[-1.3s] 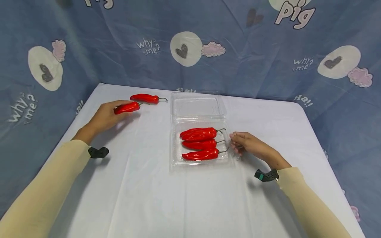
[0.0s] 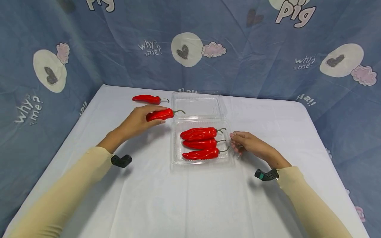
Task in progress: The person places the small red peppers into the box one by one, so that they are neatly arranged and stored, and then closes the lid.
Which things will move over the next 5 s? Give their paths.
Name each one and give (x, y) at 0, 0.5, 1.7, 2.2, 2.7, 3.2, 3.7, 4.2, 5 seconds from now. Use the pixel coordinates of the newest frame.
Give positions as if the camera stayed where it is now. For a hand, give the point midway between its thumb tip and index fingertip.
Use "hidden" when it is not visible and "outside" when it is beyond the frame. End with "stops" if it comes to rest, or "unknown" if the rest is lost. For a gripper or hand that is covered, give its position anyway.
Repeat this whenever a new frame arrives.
small red pepper: (160, 115) (177, 123) (201, 137) (202, 140) (202, 141) (199, 142) (195, 143) stops
left hand: (160, 117) (176, 125) (200, 139) (203, 141) (204, 143) (203, 143) (180, 119) (154, 106) (145, 99)

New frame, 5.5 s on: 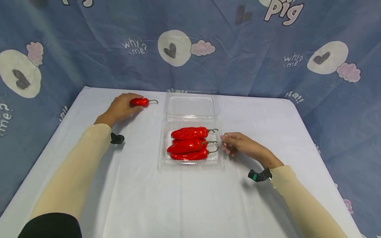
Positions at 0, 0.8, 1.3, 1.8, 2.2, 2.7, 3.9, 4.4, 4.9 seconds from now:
small red pepper: (137, 102) (134, 107) (140, 108) (146, 111) (155, 114) (167, 121) (192, 147) (195, 156) (195, 155)
left hand: (137, 104) (134, 108) (139, 109) (147, 112) (156, 116) (167, 123) (192, 148) (198, 157) (198, 155)

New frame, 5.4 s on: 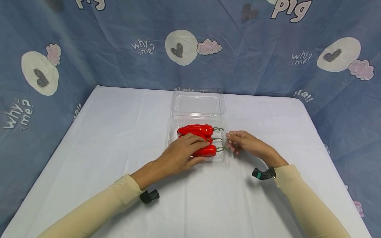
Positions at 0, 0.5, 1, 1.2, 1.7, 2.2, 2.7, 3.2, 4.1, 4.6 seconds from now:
clear plastic clamshell box: (196, 128) (196, 128) (196, 128) (196, 128) (196, 128) (197, 128) (198, 125) (198, 122) (199, 134) (199, 136)
left hand: (202, 152) (191, 132) (168, 95) (164, 94) (167, 101) (168, 103) (167, 97) (165, 97) (161, 122) (161, 130)
right hand: (222, 140) (222, 139) (227, 151) (225, 159) (224, 161) (225, 161) (224, 161) (224, 161) (224, 160) (225, 156)

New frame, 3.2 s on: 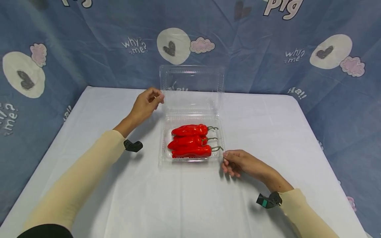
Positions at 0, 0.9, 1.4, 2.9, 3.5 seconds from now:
clear plastic clamshell box: (192, 122) (193, 134) (193, 137) stops
left hand: (158, 98) (154, 123) (154, 131) (158, 161) (158, 162)

